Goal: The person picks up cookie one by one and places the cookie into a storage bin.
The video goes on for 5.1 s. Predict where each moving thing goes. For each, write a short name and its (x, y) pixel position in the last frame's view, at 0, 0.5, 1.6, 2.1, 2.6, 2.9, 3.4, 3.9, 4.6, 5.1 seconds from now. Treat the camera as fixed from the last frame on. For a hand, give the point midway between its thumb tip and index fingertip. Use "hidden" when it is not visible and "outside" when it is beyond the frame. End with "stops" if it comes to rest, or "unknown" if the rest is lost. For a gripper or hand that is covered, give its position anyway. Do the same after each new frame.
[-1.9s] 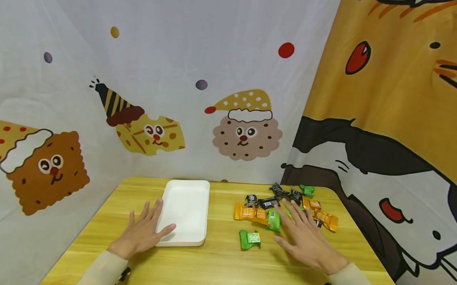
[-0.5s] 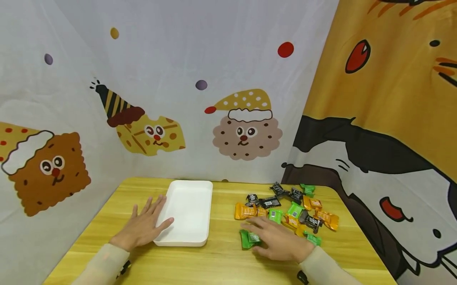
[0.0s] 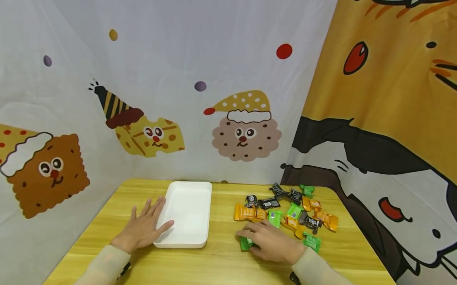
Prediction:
green wrapped cookie: (247, 243) (245, 244) (235, 230) (223, 214) (199, 207) (187, 210) (182, 217) (185, 218) stops
right hand: (243, 243) (242, 246) (231, 231) (219, 216) (196, 209) (186, 212) (182, 216) (187, 216) (202, 218) (212, 218)

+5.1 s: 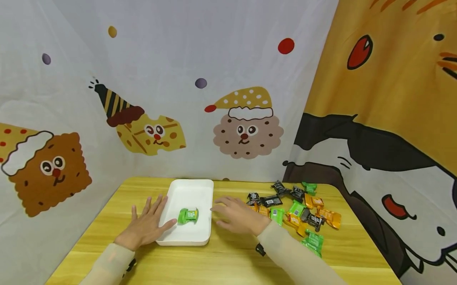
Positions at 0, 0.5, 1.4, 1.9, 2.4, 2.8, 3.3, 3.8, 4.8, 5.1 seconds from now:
orange wrapped cookie: (254, 207) (249, 208) (242, 208) (241, 210) (240, 212) (241, 212) (238, 213) (237, 214) (233, 214) (231, 213)
right hand: (214, 216) (228, 215) (243, 217) (241, 213) (240, 214) (240, 215) (238, 215) (237, 215) (233, 216) (231, 215)

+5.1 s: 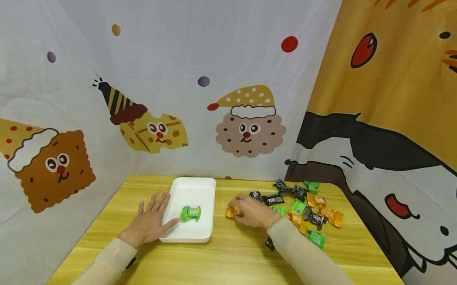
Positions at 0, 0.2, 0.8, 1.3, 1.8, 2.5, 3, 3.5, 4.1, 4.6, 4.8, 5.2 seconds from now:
orange wrapped cookie: (233, 211) (232, 209) (225, 199) (216, 197) (208, 194) (198, 190) (198, 190) (200, 190) stops
right hand: (233, 213) (231, 211) (223, 200) (215, 198) (207, 196) (197, 191) (197, 189) (202, 191) (223, 203) (242, 211) (248, 212) (264, 215)

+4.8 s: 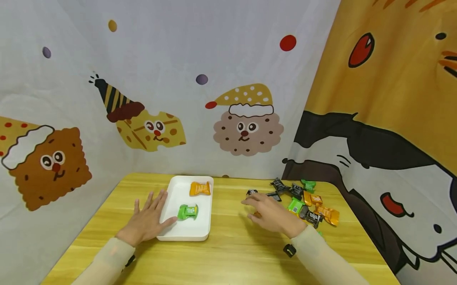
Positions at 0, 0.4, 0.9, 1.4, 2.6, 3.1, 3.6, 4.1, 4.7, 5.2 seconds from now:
green wrapped cookie: (308, 239) (308, 239) (308, 239) (308, 239) (309, 244) (312, 244) (311, 244) (308, 242) (307, 249) (294, 244)
right hand: (246, 211) (261, 214) (277, 218) (293, 235) (302, 246) (303, 246) (302, 244) (302, 245) (301, 245) (295, 242)

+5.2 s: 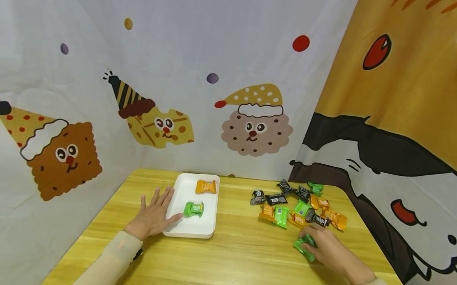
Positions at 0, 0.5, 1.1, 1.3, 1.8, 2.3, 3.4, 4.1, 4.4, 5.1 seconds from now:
green wrapped cookie: (305, 248) (295, 241) (276, 231) (269, 229) (257, 223) (241, 213) (217, 198) (208, 196) stops
right hand: (301, 244) (290, 238) (271, 229) (266, 226) (253, 220) (237, 212) (213, 198) (204, 197) (203, 198) (207, 195)

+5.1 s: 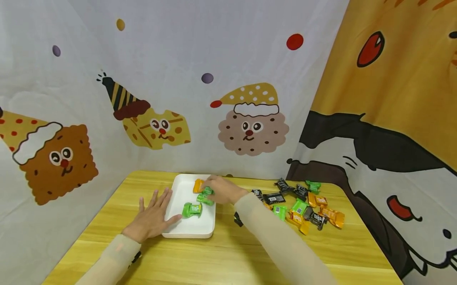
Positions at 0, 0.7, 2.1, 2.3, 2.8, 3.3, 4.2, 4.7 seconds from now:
right hand: (205, 195) (225, 198) (283, 220) (288, 220) (291, 223) (292, 224) (294, 230) (293, 229)

